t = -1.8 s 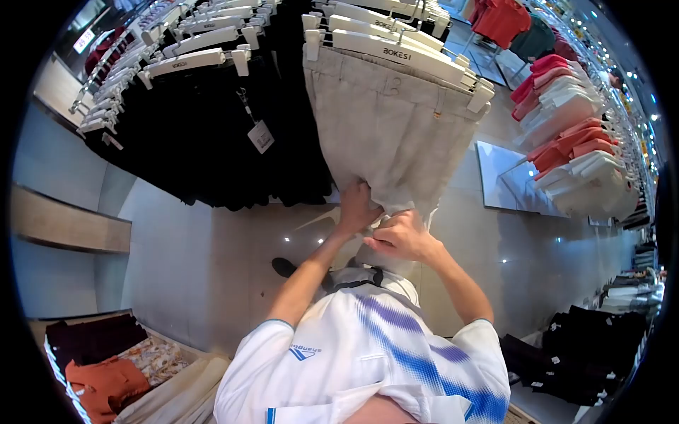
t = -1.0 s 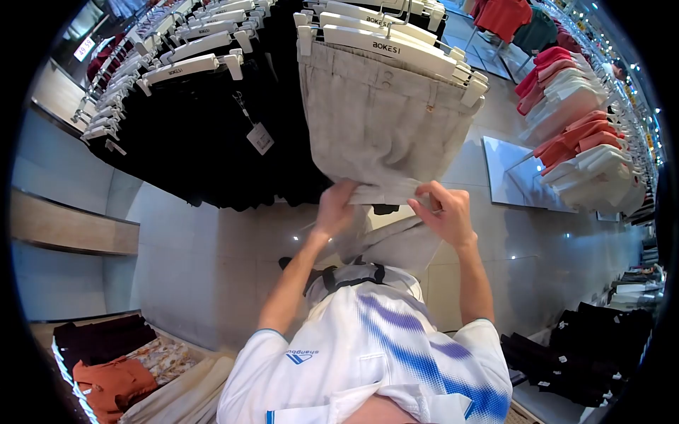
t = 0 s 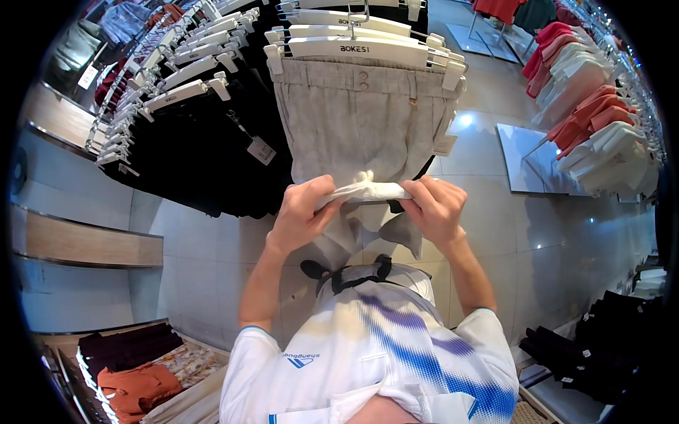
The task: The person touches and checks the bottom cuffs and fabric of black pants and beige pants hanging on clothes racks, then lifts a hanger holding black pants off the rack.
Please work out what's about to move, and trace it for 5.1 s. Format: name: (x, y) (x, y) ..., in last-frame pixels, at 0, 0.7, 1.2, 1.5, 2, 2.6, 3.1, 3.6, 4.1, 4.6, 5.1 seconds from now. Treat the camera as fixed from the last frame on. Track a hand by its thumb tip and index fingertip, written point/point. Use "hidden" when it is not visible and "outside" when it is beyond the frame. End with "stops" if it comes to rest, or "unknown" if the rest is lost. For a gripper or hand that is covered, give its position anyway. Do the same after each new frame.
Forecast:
beige pants: (361, 143) (362, 140) (357, 141) (357, 142) (354, 145) (352, 150) (365, 145) (363, 147) (359, 142) (360, 149) (365, 158)
left hand: (342, 201)/(334, 189) (351, 202)/(345, 193) (348, 204)/(341, 195) (348, 207)/(339, 199) (344, 212)/(335, 205) (325, 215)/(312, 206) (289, 209)/(290, 198) (265, 223)/(264, 214) (261, 224)/(258, 216) (280, 224)/(274, 214) (308, 231)/(304, 226)
right hand: (404, 196)/(411, 189) (393, 200)/(401, 195) (370, 201)/(371, 194) (370, 206)/(378, 199) (375, 198)/(379, 190) (430, 185)/(431, 174) (459, 175)/(460, 173) (470, 176)/(472, 171) (504, 189)/(504, 180) (483, 205)/(484, 202) (431, 218)/(435, 223)

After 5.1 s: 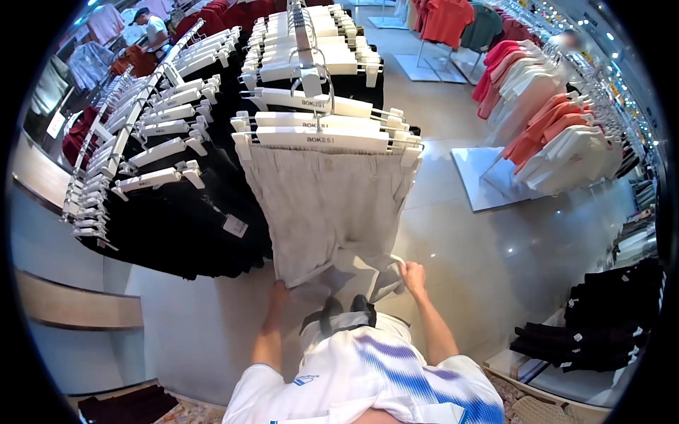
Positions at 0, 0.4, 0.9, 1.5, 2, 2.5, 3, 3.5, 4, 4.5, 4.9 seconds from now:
beige pants: (331, 217) (329, 210) (320, 203) (400, 206) (347, 207) (327, 212) (352, 240) (421, 168) stops
black pants on white clip hanger: hidden hidden hidden (351, 136) (351, 136) (351, 136) (351, 136) (351, 136) (356, 142) (348, 164) (340, 160)
left hand: (287, 290)/(282, 285) (315, 291)/(312, 285) (349, 268)/(348, 264) (379, 264)/(373, 259) (369, 269)/(366, 270) (372, 260)/(372, 265) (371, 260)/(369, 264) (428, 181)/(427, 184) (382, 95)/(374, 100) (367, 129)/(361, 135) (377, 138)/(369, 141)
right hand: (401, 265)/(405, 267) (375, 269)/(380, 276) (365, 259)/(368, 246) (408, 260)/(408, 255) (456, 254)/(450, 253) (462, 186)/(458, 187) (430, 152)/(425, 154) (424, 108)/(419, 110) (433, 112)/(430, 115) (433, 115)/(429, 118) (433, 97)/(424, 99)

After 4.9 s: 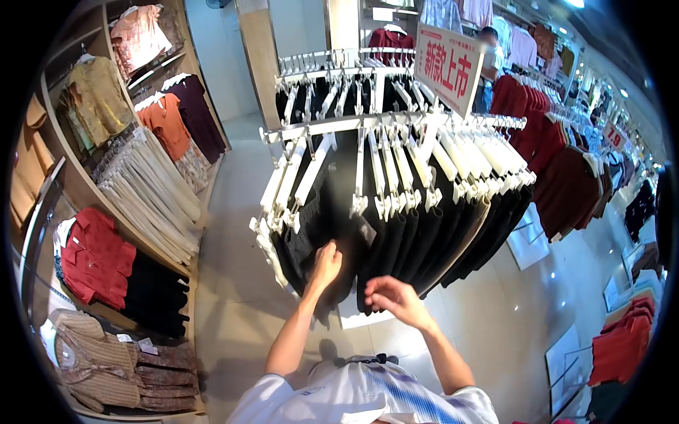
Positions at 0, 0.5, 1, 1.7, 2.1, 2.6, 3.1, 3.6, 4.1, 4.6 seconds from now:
black pants on white clip hanger: (348, 244) (351, 248) (355, 248) (353, 248) (353, 240) (356, 235) (358, 230) (405, 254) (418, 264) (411, 246)
left hand: (337, 252)/(335, 245) (333, 256)/(334, 246) (347, 265)/(351, 256) (348, 270)/(351, 259) (347, 270)/(345, 264) (353, 266)/(351, 258) (362, 270)/(358, 260) (335, 251)/(322, 233) (359, 209)/(358, 192) (371, 195)/(371, 176)
right hand: (374, 297)/(371, 286) (338, 252)/(374, 203) (338, 215)/(360, 186) (344, 204)/(355, 177) (347, 200)/(358, 173) (361, 194)/(370, 176) (371, 195)/(381, 176) (487, 246)/(503, 229) (536, 235)/(542, 207) (522, 205)/(530, 184)

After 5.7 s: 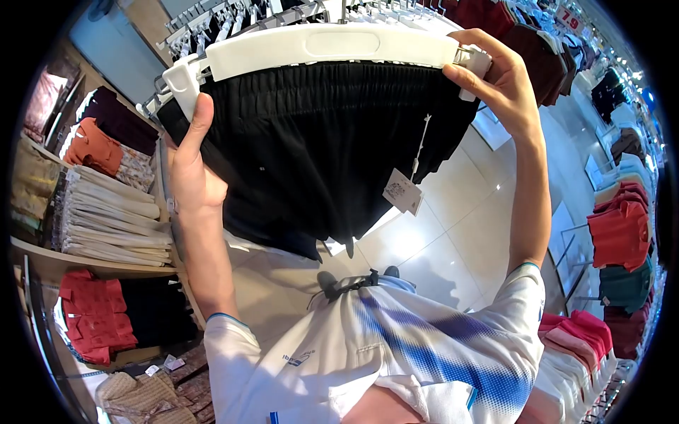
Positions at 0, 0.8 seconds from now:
black pants on white clip hanger: (324, 143) (320, 182)
left hand: (204, 103)/(203, 80) (201, 144)/(198, 123)
right hand: (446, 69)/(447, 43) (390, 115)/(406, 84)

